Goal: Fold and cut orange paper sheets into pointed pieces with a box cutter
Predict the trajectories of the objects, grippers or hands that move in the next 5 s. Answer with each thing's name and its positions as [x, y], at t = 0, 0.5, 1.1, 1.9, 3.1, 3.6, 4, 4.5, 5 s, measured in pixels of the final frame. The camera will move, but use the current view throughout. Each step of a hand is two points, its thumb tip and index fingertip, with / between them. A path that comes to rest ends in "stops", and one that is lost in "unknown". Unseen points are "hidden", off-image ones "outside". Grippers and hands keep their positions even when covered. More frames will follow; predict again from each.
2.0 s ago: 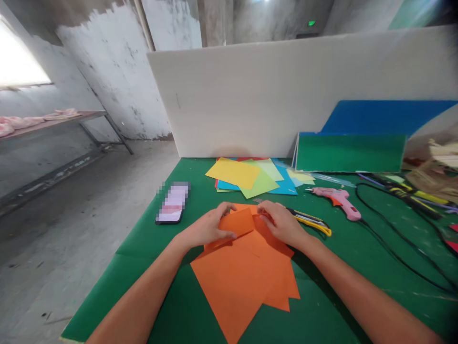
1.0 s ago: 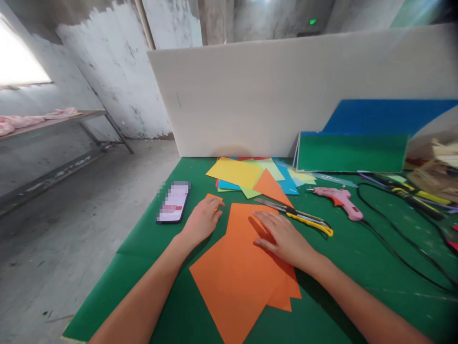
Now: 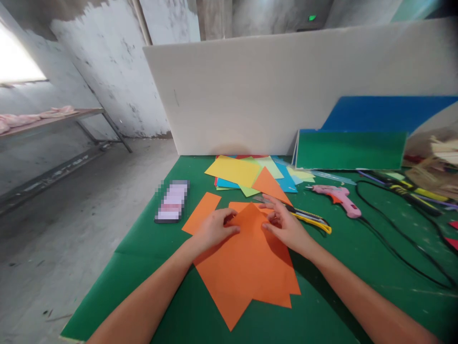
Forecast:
orange paper sheet: [236, 260] [245, 236] [259, 237] [262, 246] [270, 250] stops
left hand: [239, 229]/[237, 222] [231, 211]/[229, 206] [235, 217]/[226, 207] [235, 222]/[236, 218] [250, 223]/[238, 209] [250, 225]/[241, 216] [251, 224]/[245, 222] stops
right hand: [264, 222]/[262, 198] [269, 213]/[272, 196] [272, 211]/[273, 196] [265, 222]/[252, 213] [254, 223]/[249, 223] [252, 230]/[252, 230] [251, 230]/[249, 228] stops

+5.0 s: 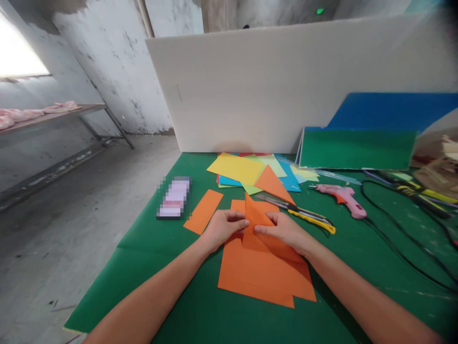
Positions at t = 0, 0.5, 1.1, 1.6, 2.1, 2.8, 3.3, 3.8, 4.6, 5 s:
orange paper sheet: [272, 248] [270, 248] [270, 248] [271, 248] [276, 266] [275, 266] [274, 266] [272, 266] [272, 266] [264, 250]
left hand: [255, 222]/[249, 219] [253, 226]/[248, 220] [251, 225]/[242, 216] [251, 226]/[250, 212] [257, 240]/[262, 220] [255, 240]/[261, 226] [255, 238]/[253, 233] [254, 238]/[258, 237] [253, 237]/[258, 237] [244, 226]/[247, 224]
right hand: [253, 228]/[251, 224] [254, 227]/[254, 228] [254, 225]/[257, 227] [256, 226]/[252, 209] [262, 209]/[262, 217] [262, 212]/[265, 218] [262, 214]/[264, 219] [262, 216]/[265, 222] [261, 217]/[269, 223] [257, 223]/[250, 207]

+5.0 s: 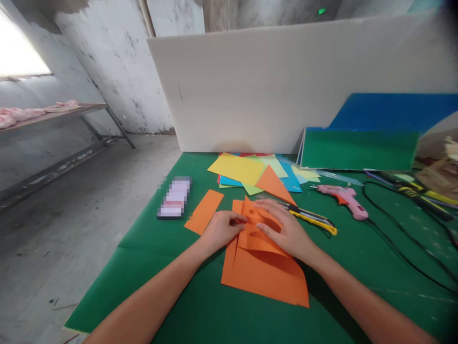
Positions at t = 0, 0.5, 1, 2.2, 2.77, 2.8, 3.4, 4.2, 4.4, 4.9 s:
left hand: [245, 226]/[248, 224] [239, 224]/[245, 223] [240, 263]/[248, 221] [240, 262]/[248, 221] [245, 245]/[247, 226] [245, 243]/[247, 227] [241, 234]/[245, 225] stops
right hand: [258, 223]/[252, 208] [254, 249]/[240, 247] [254, 249]/[240, 248] [254, 250]/[239, 248] [253, 250]/[239, 248] [253, 250]/[239, 248] [254, 228]/[246, 228] [247, 218]/[242, 209] [248, 218]/[242, 207] [263, 231]/[253, 217]

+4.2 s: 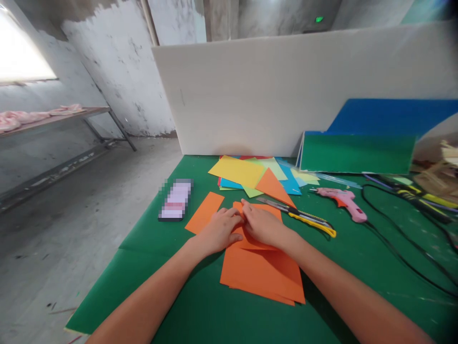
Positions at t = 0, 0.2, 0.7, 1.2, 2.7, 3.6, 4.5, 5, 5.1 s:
orange paper sheet: [262, 252] [262, 252] [261, 252] [258, 251] [246, 239] [248, 239] [252, 237] [265, 208] [267, 211]
left hand: [240, 236]/[244, 229] [241, 235]/[246, 227] [242, 235]/[245, 226] [243, 225]/[259, 215] [225, 207]/[236, 210] [252, 227]/[243, 218] [245, 213]/[243, 218] [233, 206]/[242, 209] [236, 210]/[243, 212]
right hand: [248, 220]/[243, 211] [249, 220]/[242, 210] [263, 233]/[254, 219] [267, 242]/[262, 229] [263, 236]/[254, 231] [262, 238]/[254, 233] [274, 223]/[277, 232] [281, 222]/[278, 201] [280, 224]/[276, 206]

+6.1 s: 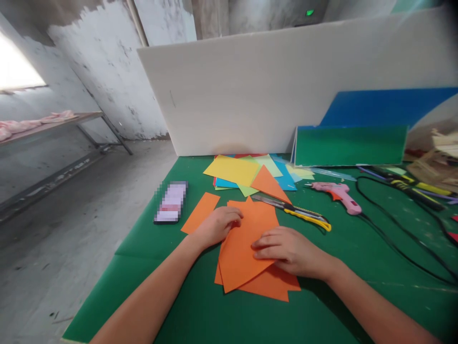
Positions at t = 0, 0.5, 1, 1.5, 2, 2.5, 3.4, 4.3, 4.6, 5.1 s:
orange paper sheet: [245, 243] [246, 236] [245, 230] stops
left hand: [235, 220]/[240, 229] [240, 226]/[245, 225] [229, 229]/[242, 230] [236, 220]/[243, 223] [240, 238]/[252, 231] [240, 235]/[252, 230] [246, 240]/[253, 228] stops
right hand: [269, 253]/[254, 260] [266, 246]/[264, 252] [260, 230]/[275, 236] [257, 228]/[273, 233] [255, 228]/[266, 230] [277, 235]/[260, 239] [295, 237]/[266, 235] stops

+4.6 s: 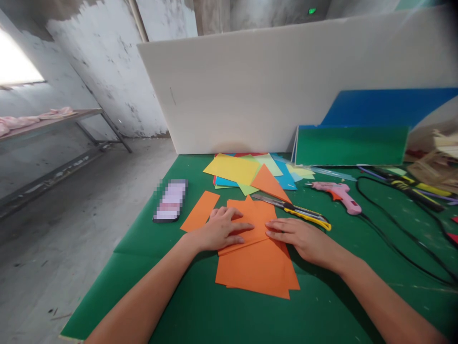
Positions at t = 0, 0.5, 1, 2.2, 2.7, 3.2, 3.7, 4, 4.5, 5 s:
yellow box cutter: [298, 211] [298, 211] [298, 211] [298, 211] [298, 211] [298, 211] [298, 211] [295, 211] [294, 210] [286, 227]
left hand: [246, 239]/[254, 229] [246, 240]/[254, 229] [247, 242]/[254, 230] [247, 242]/[252, 230] [243, 230]/[251, 230] [241, 230]/[252, 231] [241, 231]/[252, 231] [249, 254]/[254, 230] stops
right hand: [292, 236]/[265, 235] [291, 236]/[266, 235] [291, 235]/[266, 234] [262, 250]/[245, 248] [259, 251]/[237, 250] [238, 259]/[218, 259] [283, 238]/[266, 242] [301, 216]/[288, 209] [301, 215]/[292, 204] [291, 230]/[278, 221]

